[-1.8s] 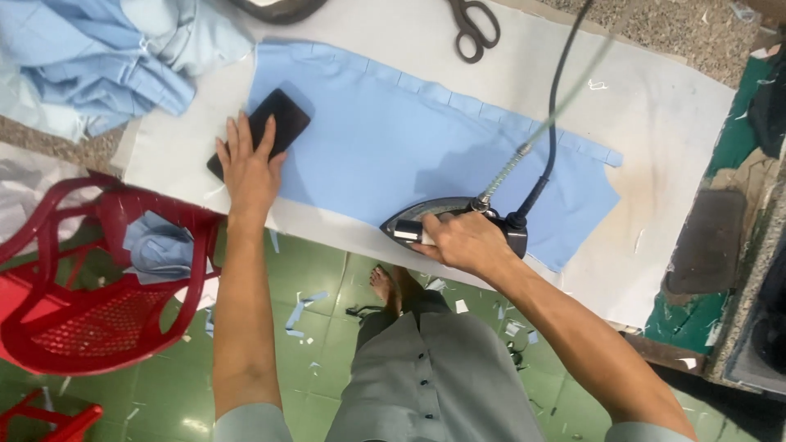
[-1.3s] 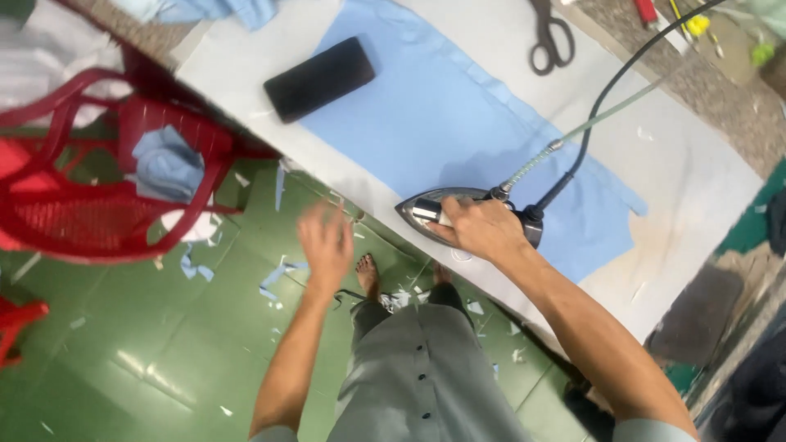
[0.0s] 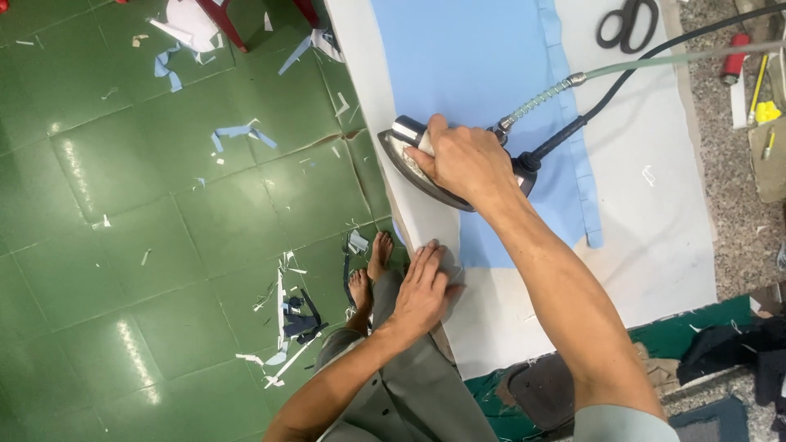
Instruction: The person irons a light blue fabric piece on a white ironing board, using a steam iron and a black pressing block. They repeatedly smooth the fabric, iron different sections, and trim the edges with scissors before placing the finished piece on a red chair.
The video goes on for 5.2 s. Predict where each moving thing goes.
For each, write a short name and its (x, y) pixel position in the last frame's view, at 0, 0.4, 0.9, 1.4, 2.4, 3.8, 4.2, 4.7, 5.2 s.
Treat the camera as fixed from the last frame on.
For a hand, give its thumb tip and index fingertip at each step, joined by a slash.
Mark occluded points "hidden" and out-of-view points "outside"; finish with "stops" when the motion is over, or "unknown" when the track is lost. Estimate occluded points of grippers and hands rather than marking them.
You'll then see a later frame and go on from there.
steam iron: (452, 166) (467, 189) (476, 219) (478, 234) (492, 216) (506, 230) outside outside outside
left hand: (462, 283)/(443, 276) (457, 283)/(440, 283) (455, 293)/(439, 292) (439, 306)/(430, 297) outside outside outside outside outside
right hand: (415, 152)/(442, 146) (431, 174)/(457, 170) (444, 203)/(472, 201) (448, 218)/(486, 198) (468, 209)/(500, 195) (524, 214)/(548, 235) outside outside outside

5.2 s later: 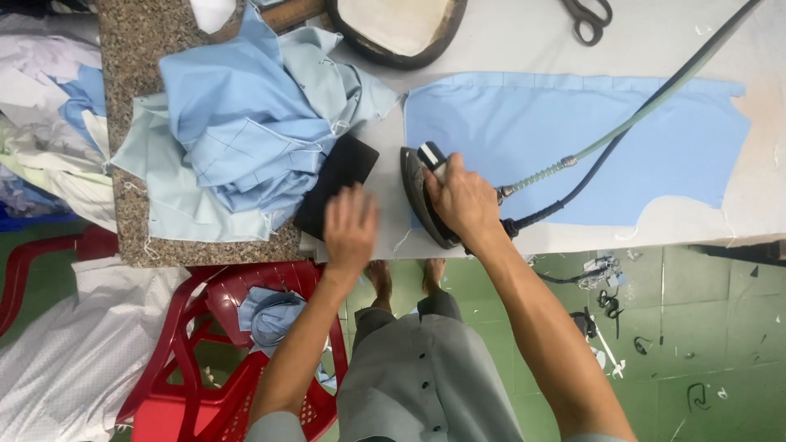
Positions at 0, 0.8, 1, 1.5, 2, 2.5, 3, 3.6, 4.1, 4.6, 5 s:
steam iron: (445, 196) (455, 216) (442, 217) (434, 208) (588, 164) (637, 153) (612, 193) (677, 181) (773, 106) (764, 82) (764, 82)
black pressing block: (336, 184) (336, 184) (336, 184) (338, 194) (488, 170) (503, 164) (488, 163) (564, 167) (722, 175) (526, 160) (420, 174)
large black scissors: (585, 15) (585, 15) (585, 15) (585, 15) (585, 15) (585, 15) (585, 15) (585, 15) (585, 15) outside outside
left hand: (380, 210)/(376, 194) (417, 240)/(410, 210) (393, 240)/(392, 215) (355, 214)/(334, 187) (489, 189)/(486, 161) (528, 336)/(516, 338) (512, 192)/(481, 152) (569, 191)/(576, 156) (711, 198)/(741, 171) (543, 183)/(528, 151) (439, 195)/(419, 163)
right hand: (424, 176)/(449, 177) (438, 202)/(462, 200) (426, 205)/(447, 200) (407, 201)/(428, 194) (593, 147)/(609, 144) (650, 132)/(667, 131) (616, 208)/(618, 195) (701, 161)/(713, 159) outside (580, 34)/(576, 9) (584, 44)/(579, 11)

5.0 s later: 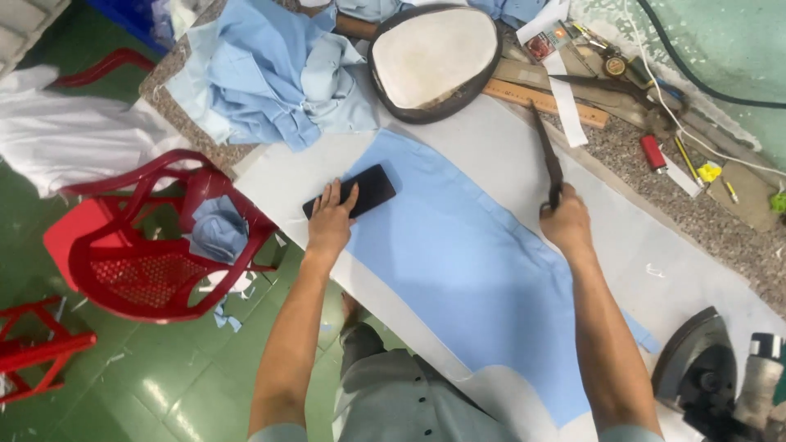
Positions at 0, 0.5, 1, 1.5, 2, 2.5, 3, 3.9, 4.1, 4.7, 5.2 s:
black pressing block: (351, 196) (336, 150) stops
large black scissors: (551, 166) (358, 276) (286, 278) (300, 301) (389, 409) (404, 397) (406, 389) outside outside outside outside
left hand: (352, 221)/(357, 188) (322, 173)/(334, 152) (297, 226)/(299, 184) (296, 231)/(298, 185) (405, 343)/(436, 320) (449, 352)/(487, 335) (450, 353)/(488, 336) outside/(566, 439) outside (502, 399)/(520, 361) (505, 399)/(523, 361)
right hand: (545, 208)/(560, 184) (353, 322)/(363, 311) (285, 322)/(289, 327) (284, 347)/(295, 345) (359, 414)/(351, 395) (373, 395)/(361, 379) (374, 383)/(358, 372) outside outside outside outside

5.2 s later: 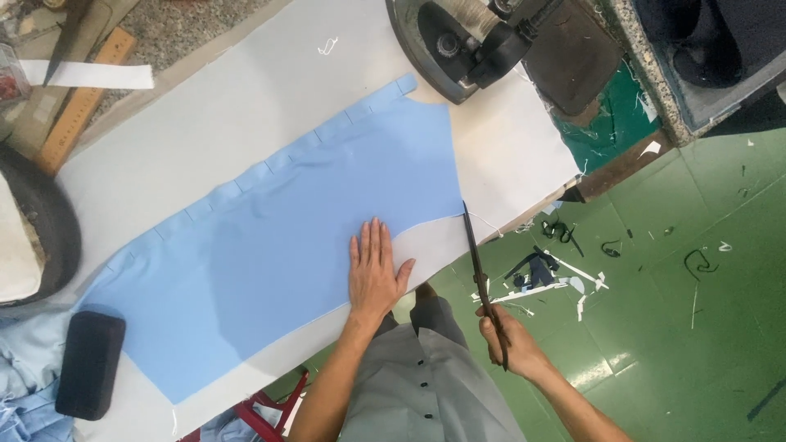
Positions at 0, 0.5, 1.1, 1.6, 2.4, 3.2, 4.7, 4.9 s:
steam iron: (461, 43) (461, 43) (461, 43) (460, 40) (359, 266) (378, 284) (450, 209) (440, 211)
black pressing block: (90, 365) (90, 365) (90, 365) (90, 365) (90, 365) (138, 361) (310, 273) (304, 254)
large black scissors: (481, 282) (437, 220) (266, 86) stops
left hand: (413, 260)/(384, 226) (409, 262)/(382, 227) (331, 290)/(293, 282) (370, 244)/(334, 228) (245, 318)/(211, 310) (168, 351)/(115, 348) (335, 275)/(289, 266) (330, 257)/(287, 239)
right hand: (482, 319)/(474, 320) (435, 280)/(452, 247) (352, 98)/(336, 73) (459, 34)/outside (325, 324)/(327, 288) (345, 336)/(351, 309) (422, 247)/(432, 224) (403, 233)/(424, 215)

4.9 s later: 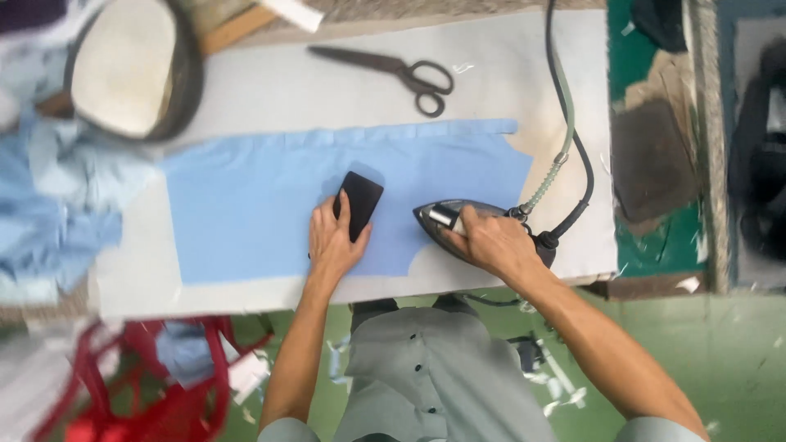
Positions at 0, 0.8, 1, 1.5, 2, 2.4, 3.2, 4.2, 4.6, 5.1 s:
steam iron: (481, 233) (524, 228) (529, 216) (431, 209) (387, 261) (391, 266) (551, 233) (577, 166) stops
black pressing block: (351, 211) (423, 239) (406, 213) (257, 228) (248, 233) (250, 234) (438, 224) (312, 205) (277, 206) (244, 218)
left hand: (370, 224)/(346, 192) (426, 268)/(445, 245) (413, 239)/(427, 213) (282, 236)/(256, 218) (270, 234)/(251, 221) (275, 237)/(252, 221) (443, 247)/(459, 219) (329, 228)/(322, 195) (302, 220)/(287, 191) (271, 224)/(246, 201)
right hand: (449, 230)/(471, 226) (531, 192)/(543, 212) (533, 179)/(546, 197) (401, 222)/(423, 204) (366, 293)/(373, 269) (366, 289)/(377, 269) (547, 206)/(569, 210) (485, 203)/(498, 181) (430, 138)/(423, 118) (427, 88)/(420, 62)

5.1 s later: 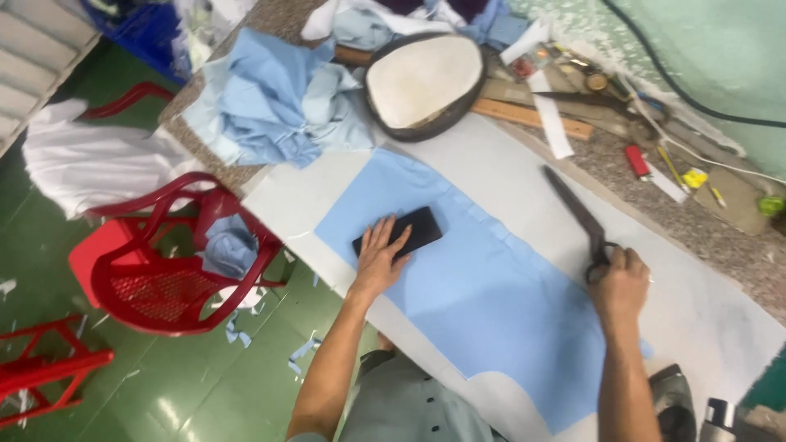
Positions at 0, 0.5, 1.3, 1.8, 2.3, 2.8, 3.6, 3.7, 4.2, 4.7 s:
steam iron: (688, 411) (688, 411) (688, 411) (688, 411) (688, 411) (688, 411) (679, 440) (689, 441) outside (512, 346)
black pressing block: (398, 236) (497, 179) (500, 159) (500, 159) (500, 159) (500, 159) (492, 219) (502, 280) (572, 423) (572, 423)
light blue fabric panel: (476, 285) (476, 285) (421, 287) (445, 323) (448, 321) (438, 320) stops
left hand: (409, 254)/(411, 226) (492, 199)/(516, 179) (356, 253)/(348, 220) (363, 288)/(356, 256) (391, 306)/(392, 273) (463, 258)/(463, 221) (492, 244)/(494, 212) (494, 306)/(503, 276) (507, 374)/(507, 334) (396, 246)/(389, 215)
right hand: (602, 269)/(614, 248) (557, 331)/(582, 315) (475, 356)/(504, 345) (496, 409)/(525, 395) (479, 400)/(505, 380) outside (704, 411)/(714, 439) (711, 414)/(719, 438) (703, 417)/(724, 400) (503, 337)/(516, 314)

